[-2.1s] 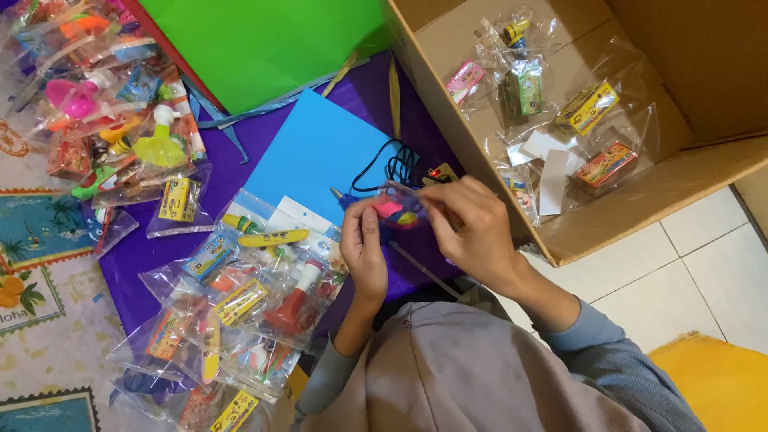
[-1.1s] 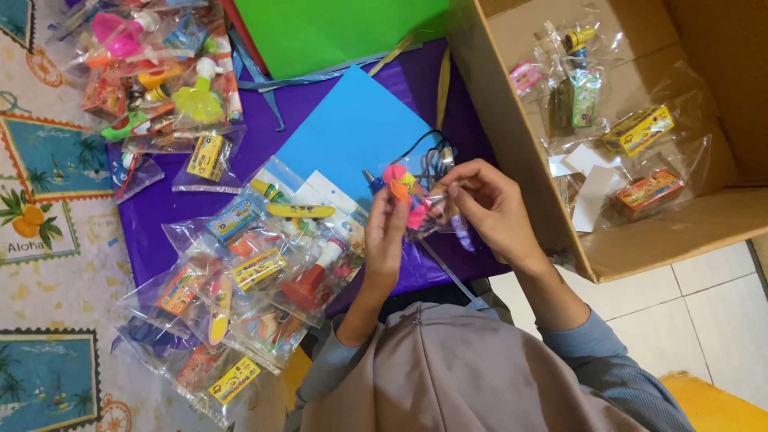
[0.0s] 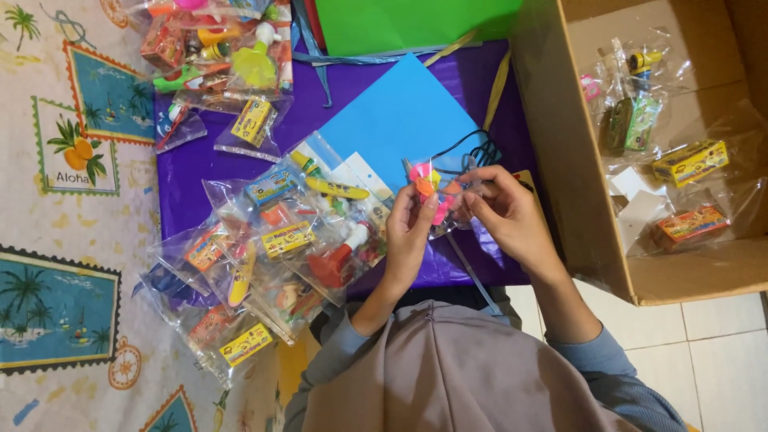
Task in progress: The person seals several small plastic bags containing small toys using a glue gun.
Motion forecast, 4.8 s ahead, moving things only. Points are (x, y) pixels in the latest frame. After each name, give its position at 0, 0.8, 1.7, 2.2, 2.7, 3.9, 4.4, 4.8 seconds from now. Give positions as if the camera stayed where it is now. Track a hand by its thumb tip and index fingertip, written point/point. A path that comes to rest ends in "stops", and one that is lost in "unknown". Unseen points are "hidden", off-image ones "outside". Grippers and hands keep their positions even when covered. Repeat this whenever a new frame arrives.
small clear bag with pink toy: (436, 196) (432, 197) (423, 211) (429, 219) (442, 240) (280, 204) (322, 166) (338, 164)
blue hot glue gun: (454, 192) (454, 192) (454, 192) (454, 192) (454, 192) (385, 176) (354, 124) (347, 112)
left hand: (436, 197)/(436, 185) (430, 199)/(430, 187) (415, 203)/(413, 202) (431, 219)/(412, 197) (432, 226)/(434, 215) (252, 172)/(260, 161) (310, 135)/(314, 127) (321, 143)/(323, 127)
right hand: (468, 196)/(459, 174) (465, 186)/(458, 162) (445, 192)/(441, 192) (453, 191)/(447, 194) (455, 214)/(444, 217) (429, 191)/(416, 166) (394, 152)/(385, 139) (389, 144)/(386, 132)

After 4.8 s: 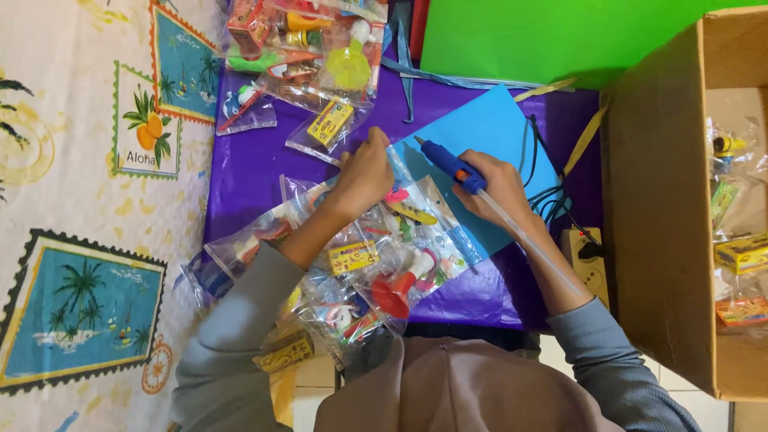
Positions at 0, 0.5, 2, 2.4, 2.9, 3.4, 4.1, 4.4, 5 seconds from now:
blue hot glue gun: (454, 167) (441, 152) (435, 143) (435, 146) (436, 148) (437, 148) (429, 139) (427, 137) (434, 145)
left hand: (382, 163)/(386, 145) (395, 164)/(394, 156) (395, 177)/(396, 161) stops
right hand: (457, 184)/(459, 172) (449, 180)/(454, 166) (450, 173)/(451, 167) (450, 176)/(454, 170) (453, 179)/(454, 171) (457, 185)/(457, 170) (450, 176)/(450, 160) (451, 175)/(449, 158) (453, 182)/(456, 165)

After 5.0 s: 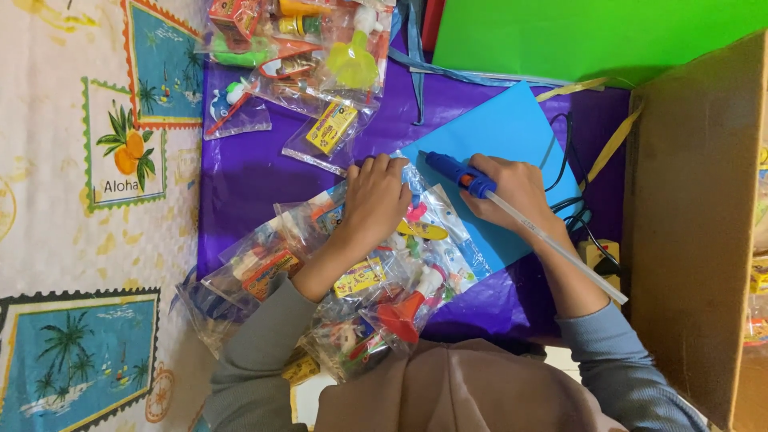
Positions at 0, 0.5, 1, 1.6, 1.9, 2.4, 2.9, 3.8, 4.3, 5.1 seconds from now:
small clear bag with pink toy: (414, 206) (414, 207) (415, 204) (411, 196) (406, 189) (405, 189) (409, 180) stops
blue hot glue gun: (460, 174) (456, 187) (476, 161) (483, 192) (486, 197) (481, 196) (484, 196) (485, 195) (483, 189) (479, 191)
left hand: (403, 182)/(404, 163) (404, 182)/(404, 162) (404, 185)/(406, 164) (408, 176)/(419, 152) (401, 171)/(415, 149) (397, 170)/(412, 150) (394, 171)/(409, 150) (393, 171)/(415, 152) stops
right hand: (469, 194)/(473, 176) (480, 209)/(468, 176) (468, 182)/(483, 185) (484, 213)/(485, 204) (484, 216)/(487, 214) (478, 215)/(481, 211) (482, 216)/(482, 210) (483, 214)/(483, 209) (480, 212)/(483, 209) (476, 213)/(483, 210)

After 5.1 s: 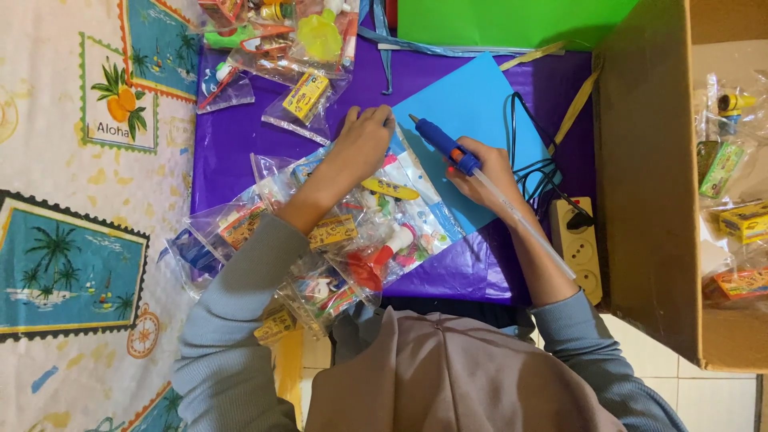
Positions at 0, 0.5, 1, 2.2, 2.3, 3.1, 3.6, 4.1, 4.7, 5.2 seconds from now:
small clear bag with pink toy: (388, 155) (385, 154) (389, 155) (357, 138) (357, 138) hidden hidden hidden hidden hidden
blue hot glue gun: (448, 145) (448, 146) (446, 146) (457, 145) (457, 146) (458, 157) (434, 151) stops
left hand: (376, 140)/(393, 124) (382, 135)/(393, 120) (382, 134)/(393, 123) (406, 176)/(396, 137) (405, 173)/(396, 142) (406, 120)/(388, 133) (403, 114)/(384, 143) (403, 114)/(385, 141) (403, 114)/(387, 135) (405, 117)/(387, 133)
right hand: (448, 168)/(452, 162) (449, 171)/(452, 164) (447, 170)/(450, 165) (455, 163)/(459, 170) (454, 163)/(459, 170) (458, 172)/(467, 177) (440, 166)/(446, 165) stops

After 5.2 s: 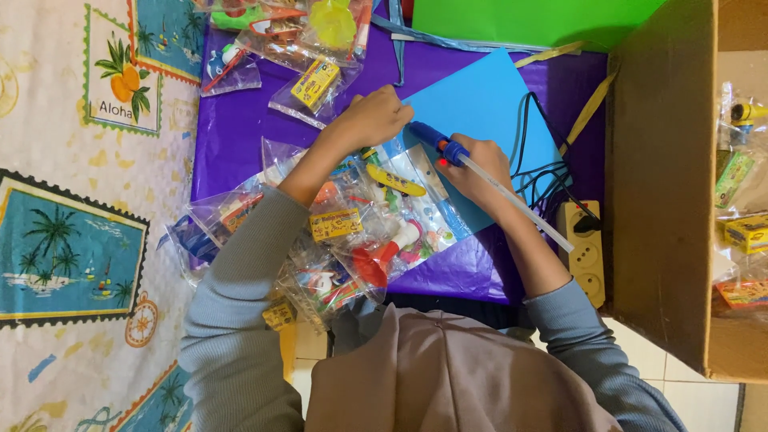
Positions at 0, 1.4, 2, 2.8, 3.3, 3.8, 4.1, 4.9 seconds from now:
blue hot glue gun: (439, 143) (436, 125) (445, 112) (479, 142) (480, 142) (483, 136) (479, 139) (477, 141)
left hand: (416, 108)/(395, 124) (414, 108)/(396, 118) (416, 108)/(398, 120) (401, 156)/(401, 124) (406, 160)/(404, 119) stops
right hand: (444, 159)/(455, 162) (435, 139)/(460, 151) (449, 139)/(479, 153) (477, 164)/(483, 185) (481, 164)/(482, 174) (471, 151)/(480, 166) (469, 156)/(477, 163) (464, 158)/(471, 160)

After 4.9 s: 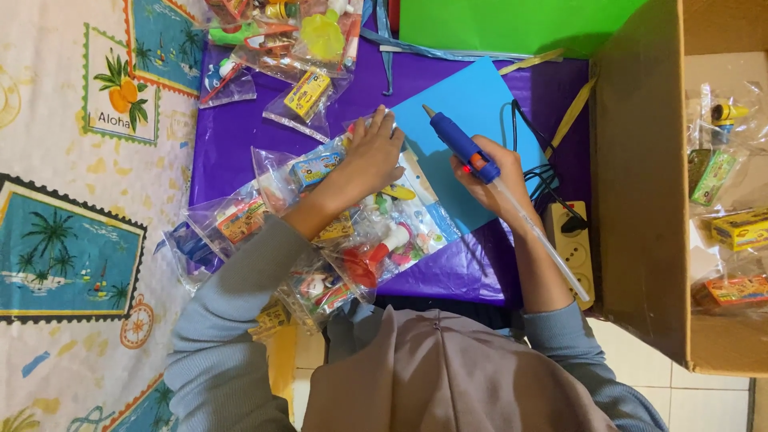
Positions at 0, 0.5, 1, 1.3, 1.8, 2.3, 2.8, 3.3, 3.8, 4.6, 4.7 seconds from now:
blue hot glue gun: (463, 145) (468, 145) (477, 143) (472, 155) (444, 161) (436, 158) (434, 155) (436, 159) (427, 169) (446, 164) (446, 163)
left hand: (399, 170)/(398, 132) (401, 168)/(398, 133) (404, 150)/(397, 140) (396, 132)/(393, 139) (398, 127)/(392, 139) (398, 126)/(393, 139) (400, 127)/(393, 140) (399, 127)/(393, 140) (400, 131)/(393, 140) (403, 150)/(397, 142) (403, 150)/(398, 137)
right hand: (452, 162)/(459, 164) (453, 160)/(463, 166) (460, 155)/(464, 164) (460, 169)/(459, 173) (440, 175)/(449, 179) (432, 174)/(443, 171) (430, 172)/(439, 166) (436, 174)/(444, 174) (439, 195)/(437, 165) (453, 187)/(453, 173) (453, 184)/(453, 173)

